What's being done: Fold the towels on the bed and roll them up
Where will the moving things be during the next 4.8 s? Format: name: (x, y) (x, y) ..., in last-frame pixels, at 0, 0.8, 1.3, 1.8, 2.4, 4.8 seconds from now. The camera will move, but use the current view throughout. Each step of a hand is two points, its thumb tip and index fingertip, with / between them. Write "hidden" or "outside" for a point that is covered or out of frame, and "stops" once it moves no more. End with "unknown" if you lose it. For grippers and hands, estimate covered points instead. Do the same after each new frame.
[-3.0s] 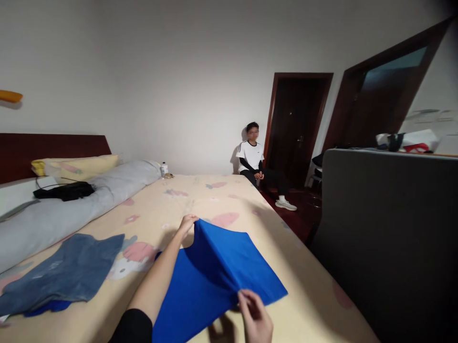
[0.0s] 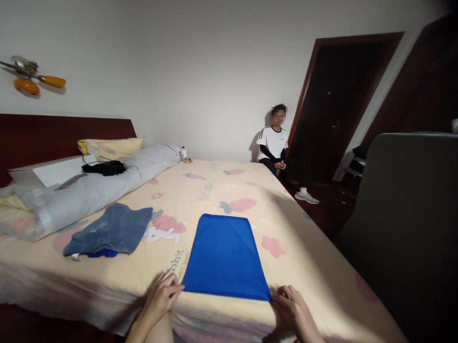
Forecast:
left hand: (177, 289)/(186, 291) (200, 279)/(198, 259) (223, 245)/(223, 234) (216, 241)/(217, 228) (207, 224)/(202, 217) (184, 282)/(187, 280)
right hand: (273, 298)/(270, 298) (248, 281)/(254, 263) (224, 249)/(223, 238) (227, 245)/(225, 233) (242, 228)/(247, 222) unknown

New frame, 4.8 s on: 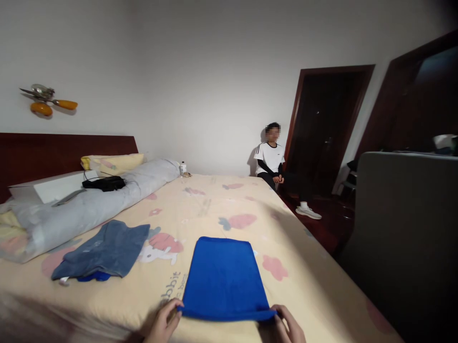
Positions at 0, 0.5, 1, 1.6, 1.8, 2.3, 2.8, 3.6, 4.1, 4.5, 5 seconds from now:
left hand: (180, 310)/(184, 307) (178, 300)/(185, 290) (211, 323)/(217, 298) (182, 314)/(196, 303) (176, 313)/(195, 304) (179, 298)/(188, 283) (217, 318)/(224, 294) (179, 306)/(198, 291) (180, 297)/(187, 280) (208, 307)/(219, 284) (196, 309)/(203, 283)

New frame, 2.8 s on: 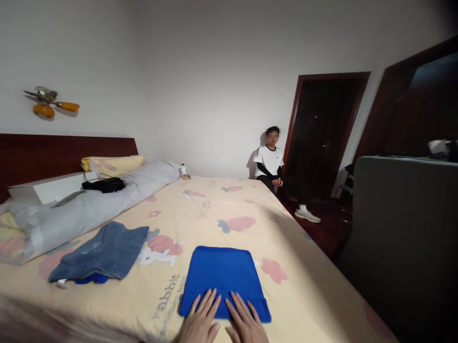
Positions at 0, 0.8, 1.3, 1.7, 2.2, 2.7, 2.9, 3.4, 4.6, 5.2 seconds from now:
bright blue towel: (224, 281) (223, 282) (223, 286) (223, 282) (223, 284) (223, 289) (222, 287) (223, 286) (221, 267) (222, 267)
left hand: (215, 321)/(223, 296) (177, 308)/(196, 294) (178, 300)/(185, 282) (206, 310)/(218, 286) (194, 312)/(202, 286) (183, 297)/(189, 283) (181, 290)/(185, 281) (212, 306)/(218, 281) (205, 272)/(215, 257) (199, 274)/(203, 257)
right hand: (229, 325)/(225, 298) (266, 313)/(254, 298) (264, 307)/(261, 304) (236, 314)/(231, 289) (258, 315)/(250, 290) (264, 304)/(258, 294) (263, 293)/(262, 286) (233, 306)/(228, 282) (236, 272)/(228, 256) (241, 275)/(240, 259)

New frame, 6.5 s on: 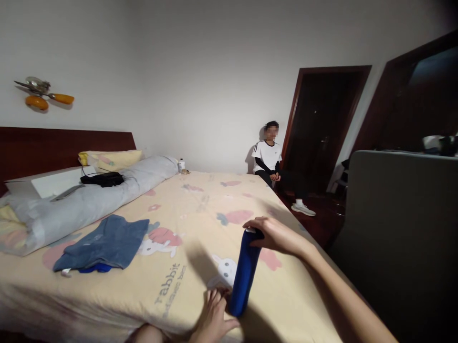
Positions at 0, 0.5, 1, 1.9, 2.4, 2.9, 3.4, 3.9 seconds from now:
bright blue towel: (245, 272) (289, 220) (317, 266) (321, 275) stops
gray-blue towel with white lettering: (107, 243) (107, 243) (107, 243) (107, 243) (100, 242) (173, 287) (215, 291) (220, 286)
left hand: (239, 327)/(234, 296) (236, 327)/(234, 298) (234, 326)/(235, 305) (128, 262)/(132, 258) (120, 228)/(118, 225) (225, 284)/(232, 285) (172, 278)/(174, 269) (177, 278)/(180, 274)
right hand: (251, 242)/(243, 229) (293, 203)/(294, 199) (342, 294)/(331, 281) unknown

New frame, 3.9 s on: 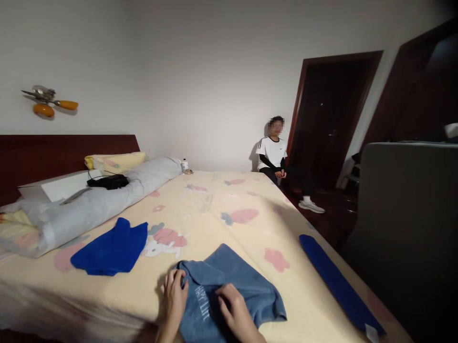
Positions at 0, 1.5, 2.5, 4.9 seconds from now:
gray-blue towel with white lettering: (225, 288) (231, 282) (231, 276) hidden
left hand: (183, 278)/(185, 275) (164, 236)/(165, 236) (172, 240)/(172, 238) unknown
right hand: (220, 297)/(213, 296) (309, 264)/(305, 264) (297, 256)/(295, 258) unknown

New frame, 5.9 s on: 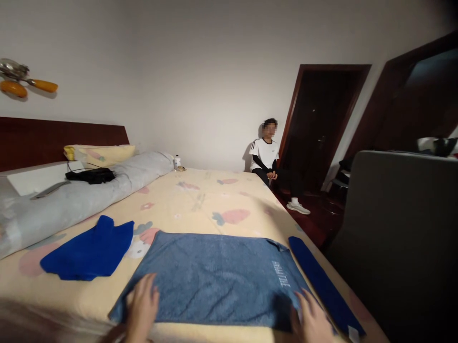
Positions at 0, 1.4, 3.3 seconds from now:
left hand: (152, 289)/(157, 277) (192, 246)/(191, 237) (165, 292)/(170, 273)
right hand: (293, 309)/(292, 295) (246, 251)/(249, 242) unknown

